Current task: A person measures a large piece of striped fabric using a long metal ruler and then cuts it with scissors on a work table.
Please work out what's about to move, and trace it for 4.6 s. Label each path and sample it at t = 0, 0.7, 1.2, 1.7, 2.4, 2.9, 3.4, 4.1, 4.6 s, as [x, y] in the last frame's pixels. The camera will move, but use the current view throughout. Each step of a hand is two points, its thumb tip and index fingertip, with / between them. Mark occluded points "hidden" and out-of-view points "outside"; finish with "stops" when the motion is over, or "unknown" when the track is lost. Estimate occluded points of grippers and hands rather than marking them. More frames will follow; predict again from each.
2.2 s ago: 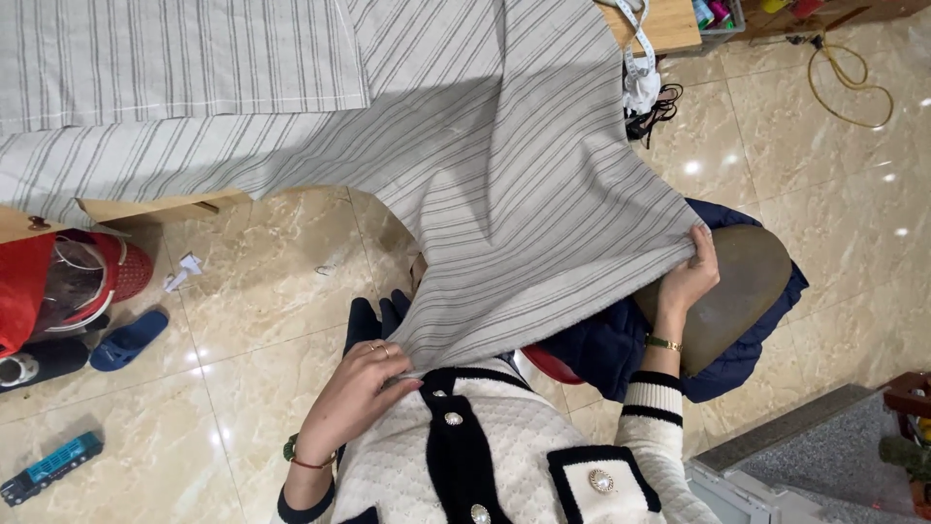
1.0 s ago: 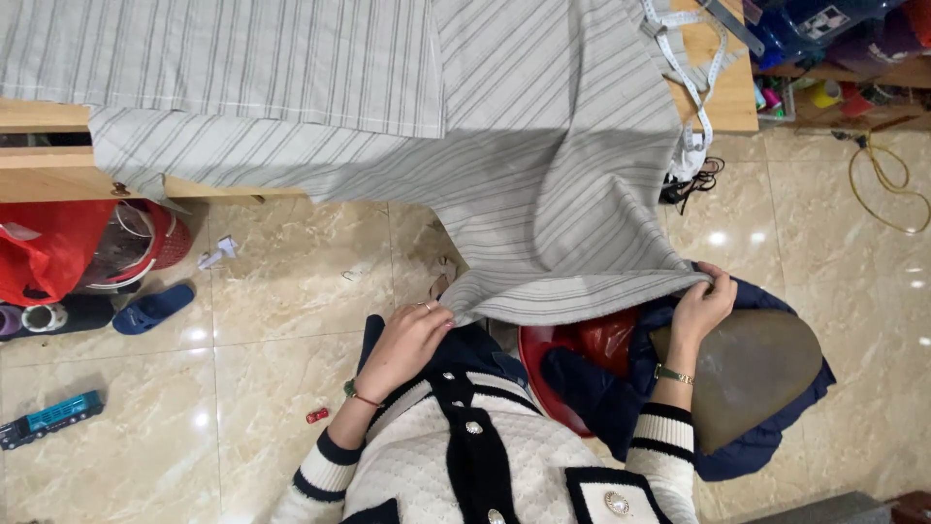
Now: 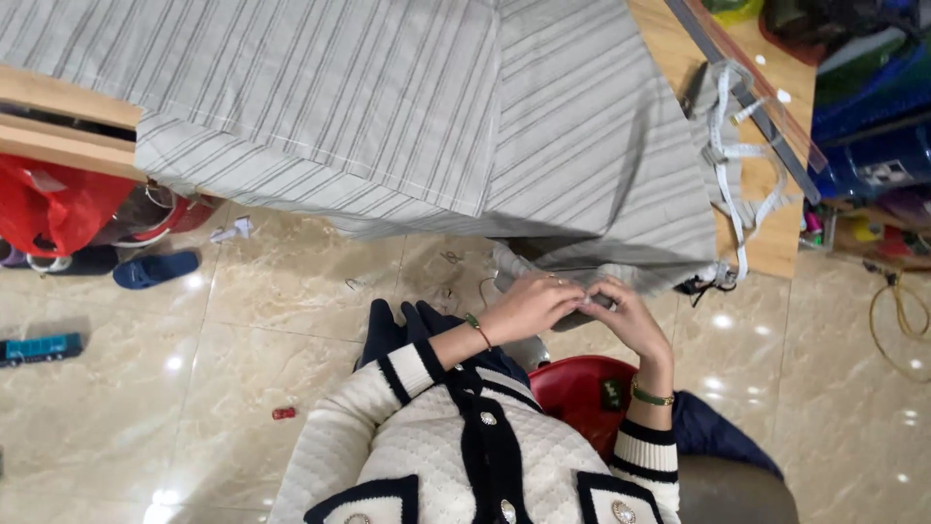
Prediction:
large grey striped fabric: [575, 153] [605, 137] [591, 142] [584, 122] [573, 71] [534, 47] stops
cut striped fabric panel with chalk lines: [313, 80] [313, 80] [313, 80] [313, 80] [313, 80] [313, 80] [273, 10] [286, 35] [294, 28]
left hand: [576, 302]/[585, 299] [546, 301]/[545, 308] [605, 294]/[606, 296] [618, 202]/[618, 183] [425, 165]/[392, 132] [326, 137]/[298, 100] [350, 165]/[343, 119] [464, 223]/[474, 198] [465, 195]/[472, 193]
right hand: [575, 309]/[580, 301] [646, 233]/[681, 231] [702, 229]/[708, 233] [742, 99]/[789, 80] [523, 142]/[532, 118] [482, 126]/[505, 111] [484, 127]/[502, 123] outside outside

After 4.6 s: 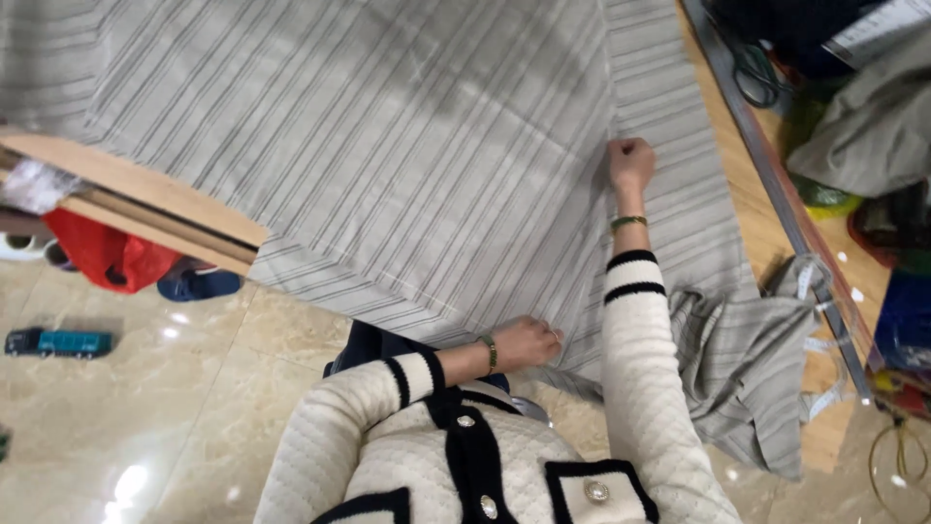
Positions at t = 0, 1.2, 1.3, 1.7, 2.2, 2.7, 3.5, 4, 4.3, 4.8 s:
large grey striped fabric: [676, 255] [676, 255] [676, 255] [504, 212] [427, 163] [402, 149] [657, 256] stops
cut striped fabric panel with chalk lines: [400, 124] [441, 140] [442, 139] [452, 129] [452, 129] [452, 129] [414, 131] [404, 134] [405, 134] [423, 146]
left hand: [542, 345]/[550, 346] [432, 234]/[426, 218] [352, 196]/[341, 178] [59, 90]/[31, 79] outside outside [128, 79]/[101, 68] [103, 63]/[93, 68] [112, 58]/[93, 63] [101, 46]/[92, 49]
right hand: [617, 141]/[621, 143] [585, 164]/[606, 153] [570, 165]/[594, 153] [439, 144]/[460, 127] [404, 135]/[419, 120] [406, 137]/[425, 121] [552, 201]/[574, 194] [582, 171]/[609, 166] [593, 146]/[613, 148] [602, 130]/[611, 138]

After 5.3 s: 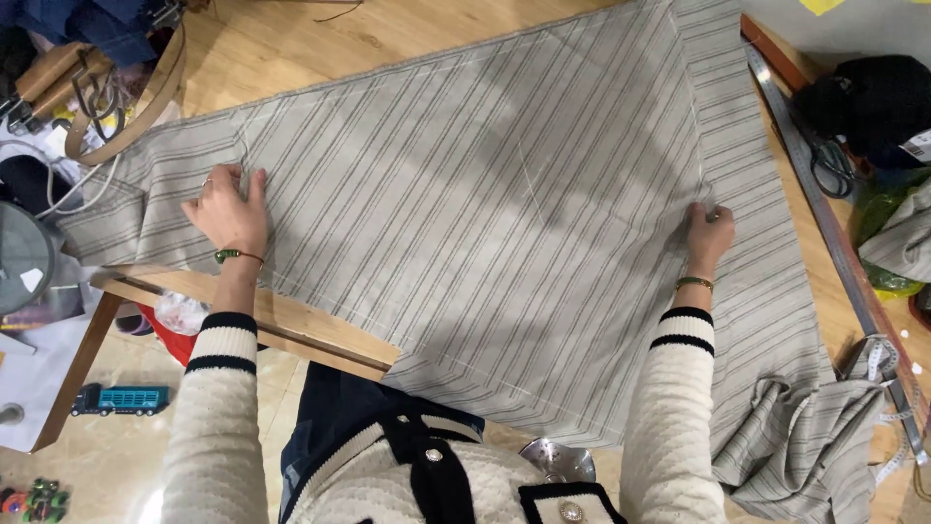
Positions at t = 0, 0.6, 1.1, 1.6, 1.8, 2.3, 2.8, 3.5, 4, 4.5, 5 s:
left hand: [260, 174]/[239, 175] [247, 168]/[240, 176] [243, 166]/[233, 173] [293, 182]/[261, 164] [404, 252]/[393, 217] [508, 364]/[526, 321] [500, 410]/[526, 372] [598, 424]/[621, 388] [613, 476]/[620, 455] [588, 389]/[588, 344] [587, 384]/[585, 344]
right hand: [699, 204]/[716, 207] [703, 194]/[706, 207] [706, 176]/[725, 193] [710, 207]/[717, 207] [688, 274]/[707, 275] [670, 396]/[682, 393] [676, 423]/[684, 424] [718, 393]/[736, 390] [728, 276]/[745, 258] [617, 216]/[623, 186] [695, 163]/[707, 147]

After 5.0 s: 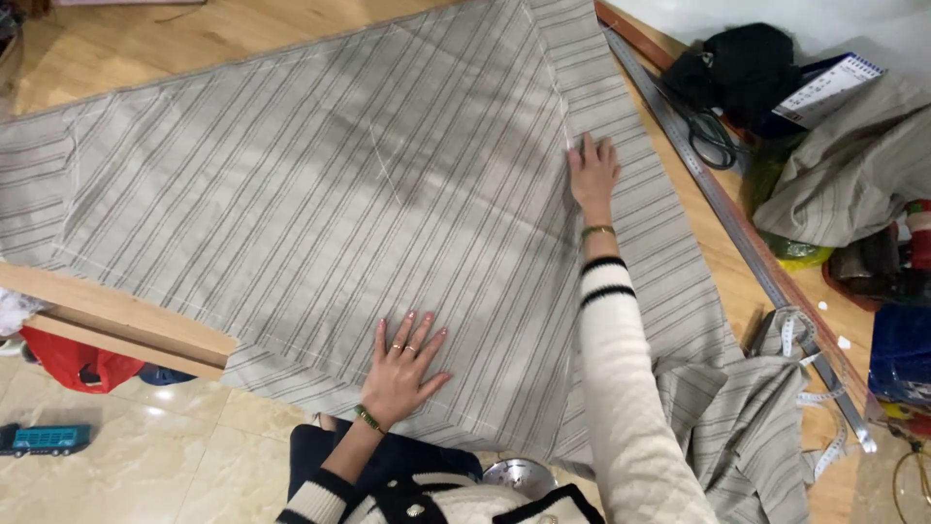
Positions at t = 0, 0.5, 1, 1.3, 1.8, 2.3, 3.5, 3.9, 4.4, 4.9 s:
cut striped fabric panel with chalk lines: [378, 218] [378, 218] [378, 218] [378, 218] [378, 218] [378, 218] [372, 203] [370, 203] [372, 201] [363, 203]
left hand: [454, 376]/[448, 332] [403, 373]/[395, 326] [117, 251]/[57, 229] [162, 217]/[130, 183] [219, 193]/[206, 154] [123, 149]/[93, 118] [97, 168]/[90, 180] [95, 142]/[86, 152] [116, 164]/[98, 167] [98, 165]/[88, 169]
right hand: [570, 147]/[585, 133] [565, 328]/[587, 305] [528, 367]/[556, 343] [505, 371]/[533, 348] [503, 374]/[528, 352] [502, 372]/[527, 351] [545, 352]/[574, 361] [557, 355]/[560, 369] [554, 359]/[553, 379] [549, 357]/[547, 373]

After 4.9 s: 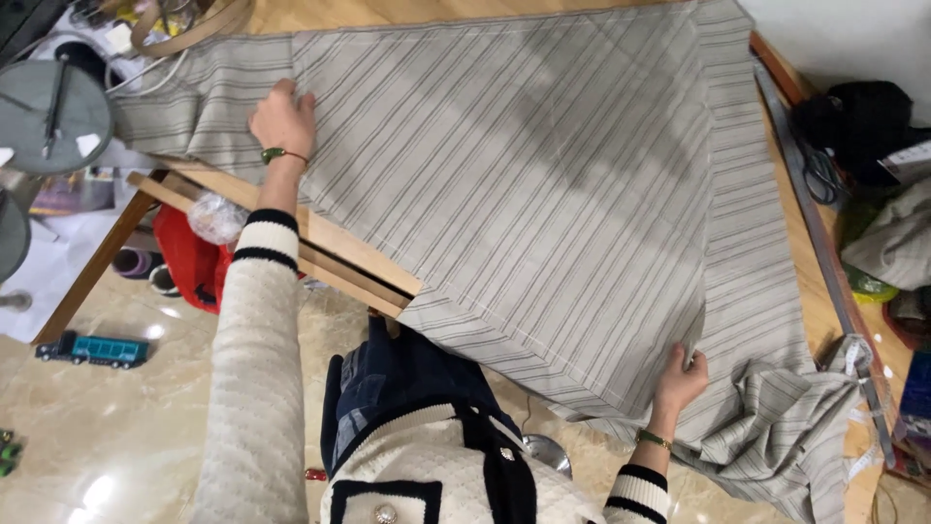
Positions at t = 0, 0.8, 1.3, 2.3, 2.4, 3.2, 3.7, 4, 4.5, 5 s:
left hand: [308, 96]/[298, 98] [282, 74]/[265, 76] [292, 91]/[279, 91] [284, 85]/[282, 59] [296, 77]/[279, 68] [311, 141]/[282, 113] [373, 125]/[341, 99] [317, 120]/[291, 96] [265, 77]/[247, 40] [269, 77]/[255, 35]
right hand: [682, 343]/[677, 357] [686, 340]/[683, 355] [676, 340]/[674, 360] [674, 340]/[674, 363] [676, 342]/[674, 368] [673, 327]/[693, 319] [517, 202]/[530, 180] [396, 113]/[403, 86] [280, 101]/[279, 75] [226, 211]/[229, 201]

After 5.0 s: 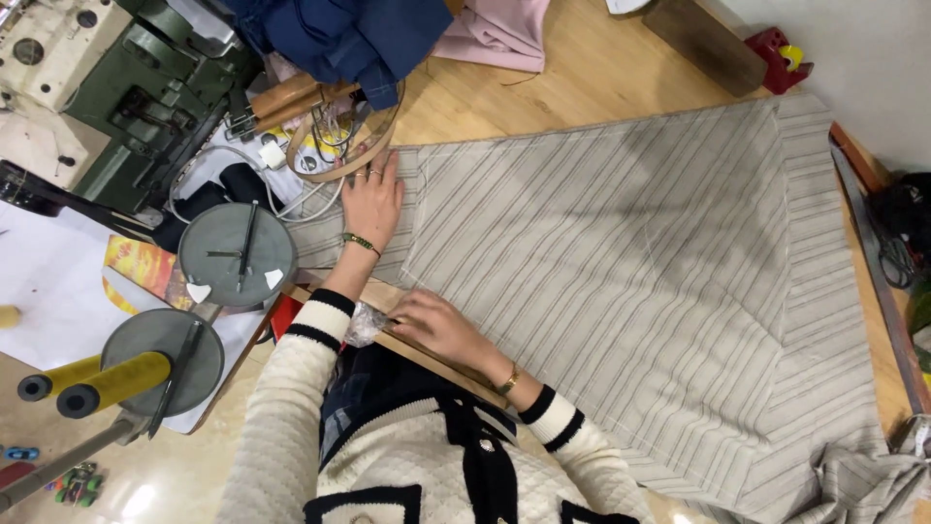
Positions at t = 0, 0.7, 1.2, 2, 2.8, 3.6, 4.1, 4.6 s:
left hand: [400, 183]/[396, 152] [433, 221]/[430, 182] [394, 204]/[386, 169] [476, 210]/[461, 173] [509, 223]/[495, 183] [502, 215]/[482, 178] [495, 255]/[465, 217] [519, 355]/[513, 316]
right hand: [391, 333]/[389, 320] [492, 270]/[508, 238] [440, 275]/[450, 237] [515, 263]/[529, 235] [622, 157]/[633, 131] [700, 127]/[718, 109] [784, 300]/[808, 290] [724, 489]/[753, 490]

